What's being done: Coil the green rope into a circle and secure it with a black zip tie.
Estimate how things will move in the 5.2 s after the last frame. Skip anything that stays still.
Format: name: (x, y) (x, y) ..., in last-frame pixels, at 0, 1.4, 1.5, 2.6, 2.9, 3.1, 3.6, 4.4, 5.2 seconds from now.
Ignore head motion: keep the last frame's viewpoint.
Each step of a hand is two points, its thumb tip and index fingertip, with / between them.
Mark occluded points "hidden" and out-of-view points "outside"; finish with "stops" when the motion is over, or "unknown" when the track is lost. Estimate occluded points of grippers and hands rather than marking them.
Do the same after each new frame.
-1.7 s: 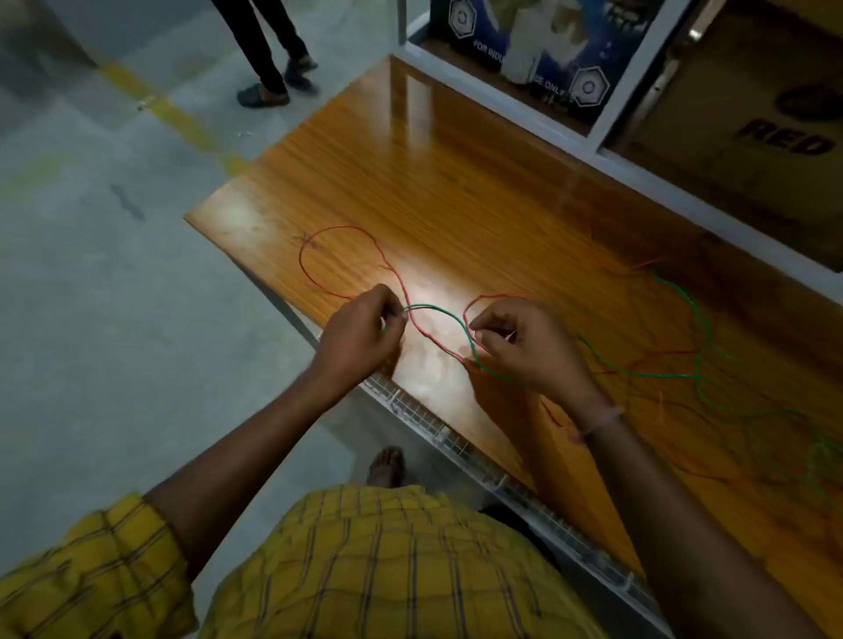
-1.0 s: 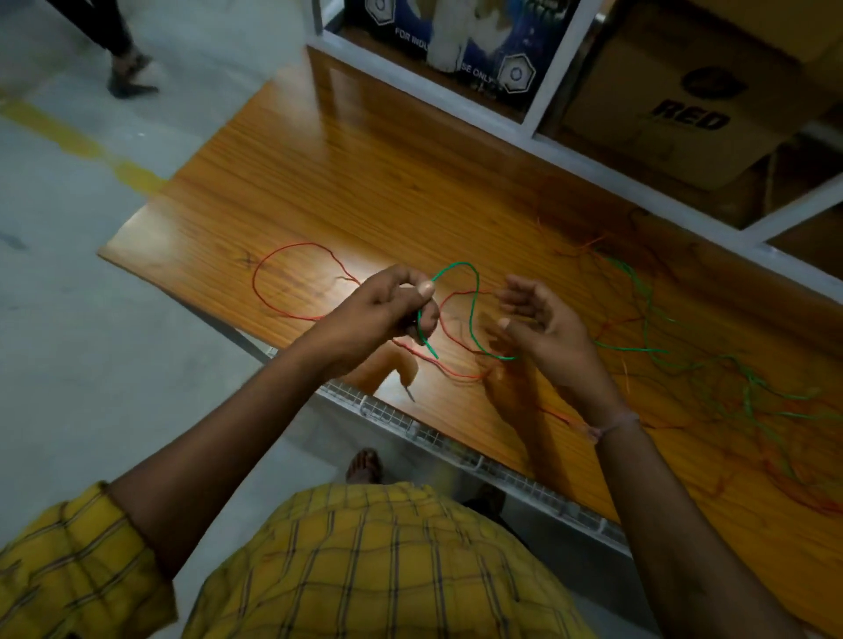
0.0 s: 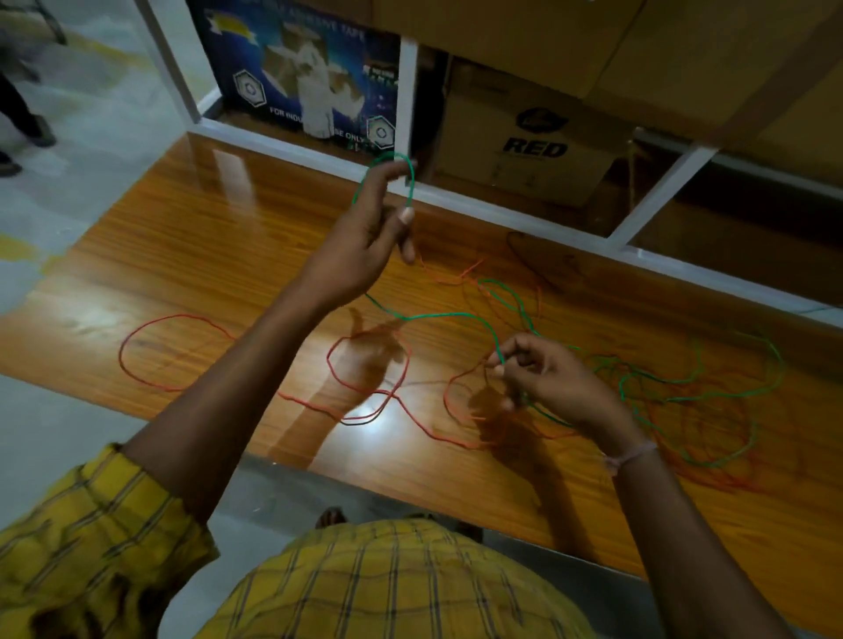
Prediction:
green rope: (421, 316) (482, 294) (494, 288) (500, 294) (487, 262) (474, 242) (483, 267) (479, 280) (479, 326)
left hand: (407, 214)/(408, 172) (471, 227)/(485, 235) (469, 223)/(487, 231) (497, 276)/(534, 274) (477, 211)/(500, 198) (473, 190)/(487, 192) (503, 263)/(495, 274) (471, 251)/(518, 248) (483, 305)/(528, 310)
right hand: (502, 371)/(498, 370) (507, 342)/(491, 318) (505, 368)/(488, 333) (548, 301)/(538, 322) (508, 332)/(490, 335) (495, 367)/(480, 347) (589, 288)/(551, 269) (587, 260)/(535, 299) (577, 280)/(577, 290)

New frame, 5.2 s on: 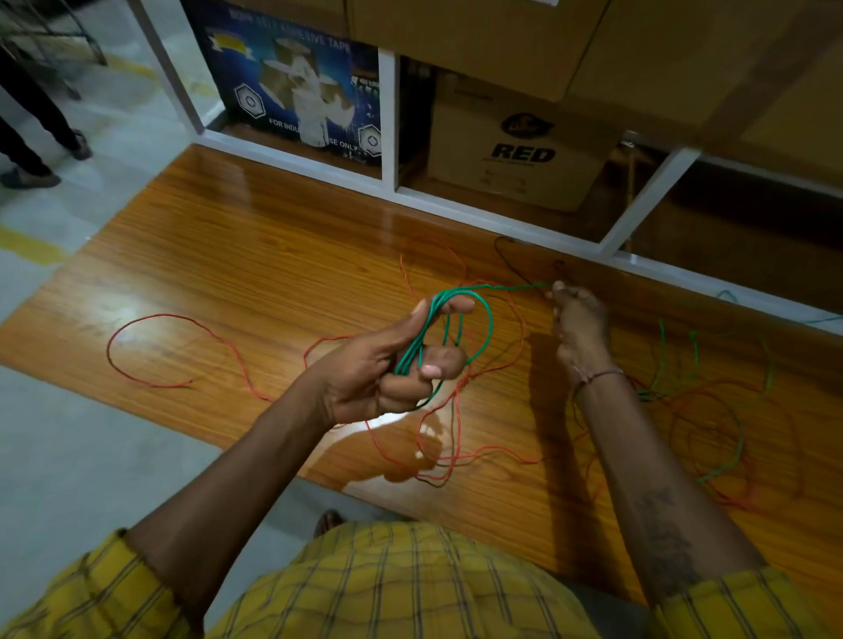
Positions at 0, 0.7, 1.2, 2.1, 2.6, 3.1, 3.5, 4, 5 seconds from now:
green rope: (445, 329) (419, 249) (461, 308) (417, 246) (437, 271) (479, 308) (442, 256) (425, 266) (472, 355)
left hand: (429, 307)/(473, 312) (440, 229)/(454, 223) (490, 307)/(480, 328) (393, 202)/(418, 191) (467, 274)/(470, 280) (468, 279)/(507, 304) (423, 209)/(453, 199) (463, 278)/(454, 287) (461, 351)/(458, 367)
right hand: (557, 285)/(554, 295) (460, 372)/(461, 376) (527, 317)/(532, 318) (488, 345)/(470, 312) (535, 307)/(520, 311) (520, 277)/(522, 289) (468, 335)/(462, 357) (509, 307)/(493, 347) (530, 283)/(520, 298)

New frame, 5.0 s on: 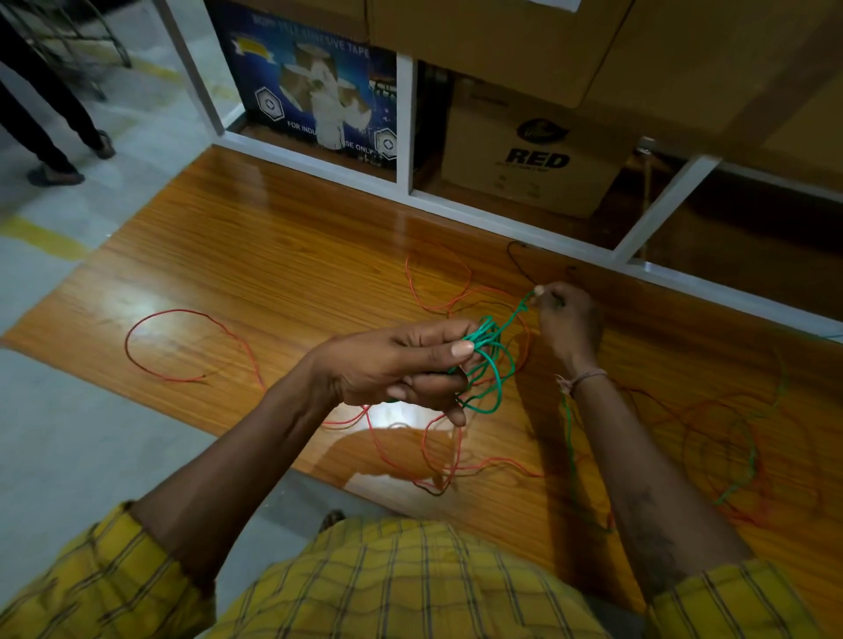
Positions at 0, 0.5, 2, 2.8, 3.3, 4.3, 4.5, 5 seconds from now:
green rope: (482, 358) (478, 334) (446, 285) (437, 276) (439, 292) (456, 299) (441, 277) (430, 277)
left hand: (473, 353)/(469, 369) (463, 325)/(466, 339) (433, 253)/(447, 262) (476, 290)/(461, 298) (482, 316)/(461, 323) (466, 276)/(482, 292) (455, 242)/(484, 243) (475, 293)/(453, 268)
right hand: (542, 288)/(531, 302) (523, 300)/(519, 310) (481, 360)/(493, 343) (486, 349)/(505, 363) (517, 288)/(519, 309) (490, 314)/(489, 338) (477, 339)/(467, 363) (497, 394)/(488, 362)

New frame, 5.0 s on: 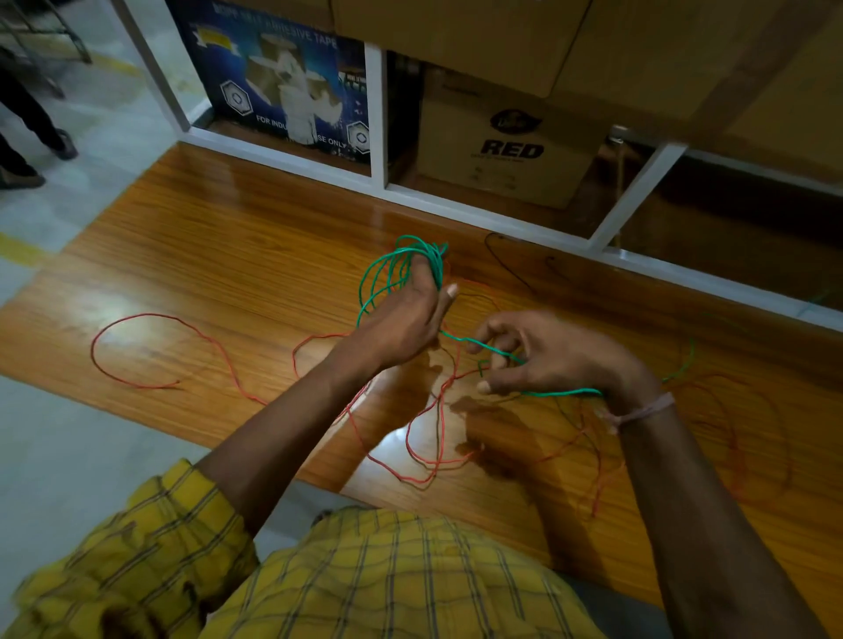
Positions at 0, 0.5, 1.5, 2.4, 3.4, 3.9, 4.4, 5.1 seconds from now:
green rope: (406, 271) (459, 351) (416, 278) (378, 295) (416, 259) (447, 310) (448, 278) (441, 313)
left hand: (452, 286)/(430, 262) (480, 342)/(483, 364) (416, 233)/(452, 235) (431, 333)/(396, 326) (426, 222)/(448, 232) (467, 293)/(482, 330) (414, 221)/(492, 285) (473, 299)/(471, 338)
right hand: (477, 386)/(467, 354) (520, 313)/(504, 299) (451, 376)/(427, 346) (528, 272)/(538, 280) (438, 372)/(427, 381) (549, 272)/(545, 285) (465, 336)/(455, 363) (540, 274)/(532, 287)

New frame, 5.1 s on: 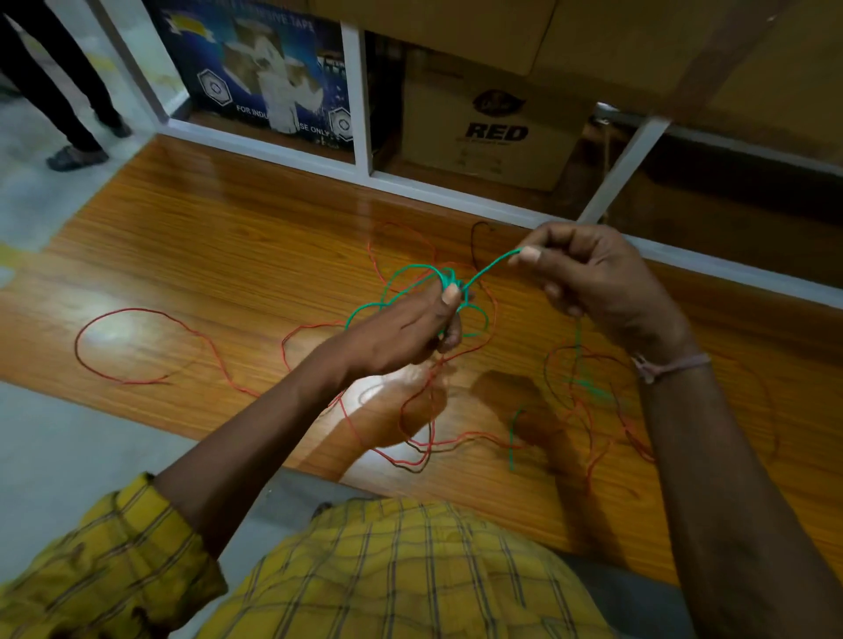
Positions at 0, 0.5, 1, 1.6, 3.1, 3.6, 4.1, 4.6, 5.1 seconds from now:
green rope: (428, 296) (421, 245) (396, 246) (437, 289) (459, 357) (473, 359) (475, 350) (446, 323) (436, 325)
left hand: (459, 279)/(460, 321) (389, 194)/(471, 243) (434, 237)/(442, 265) (391, 229)/(485, 283) (488, 403)/(477, 381) (493, 410)/(481, 385) (489, 364)/(483, 341) (448, 291)/(443, 316) (441, 276)/(434, 309)
right hand: (525, 253)/(518, 266) (454, 318)/(448, 340) (465, 332)/(465, 339) (503, 244)/(500, 250) (449, 306)/(441, 302) (447, 300)/(461, 306) (489, 323)/(478, 309) (494, 326)/(476, 307) (486, 307)/(460, 306)

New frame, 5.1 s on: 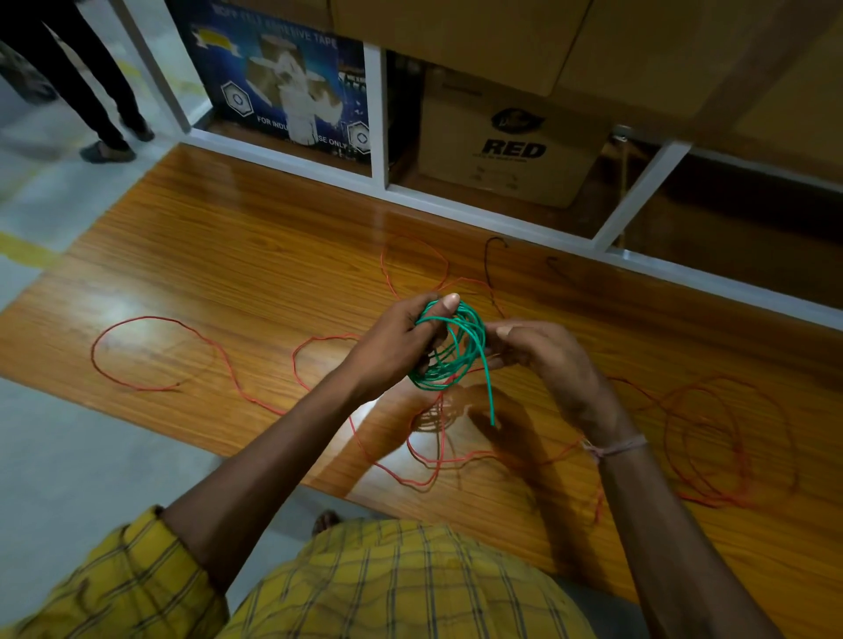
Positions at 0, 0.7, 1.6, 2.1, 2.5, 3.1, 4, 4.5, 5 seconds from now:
green rope: (448, 345) (450, 352) (466, 343) (473, 338) (471, 336) (481, 337) (489, 337) (468, 338) (465, 345)
black zip tie: (561, 275) (561, 275) (561, 275) (561, 275) (561, 275) (561, 275) (551, 273) (514, 314) (492, 323)
left hand: (455, 297)/(446, 329) (459, 312)/(442, 329) (460, 289)/(455, 314) (473, 283)/(473, 306) (461, 288)/(467, 309) (474, 294)/(470, 304) (471, 298)/(466, 305) (448, 295)/(443, 303) (457, 296)/(450, 303)
right hand: (499, 329)/(472, 327) (504, 307)/(505, 316) (479, 334)/(514, 355) (497, 325)/(490, 304) (498, 321)/(485, 310) (505, 322)/(496, 307) (559, 278)/(552, 279) (523, 321)/(516, 310) (492, 330)/(501, 328)

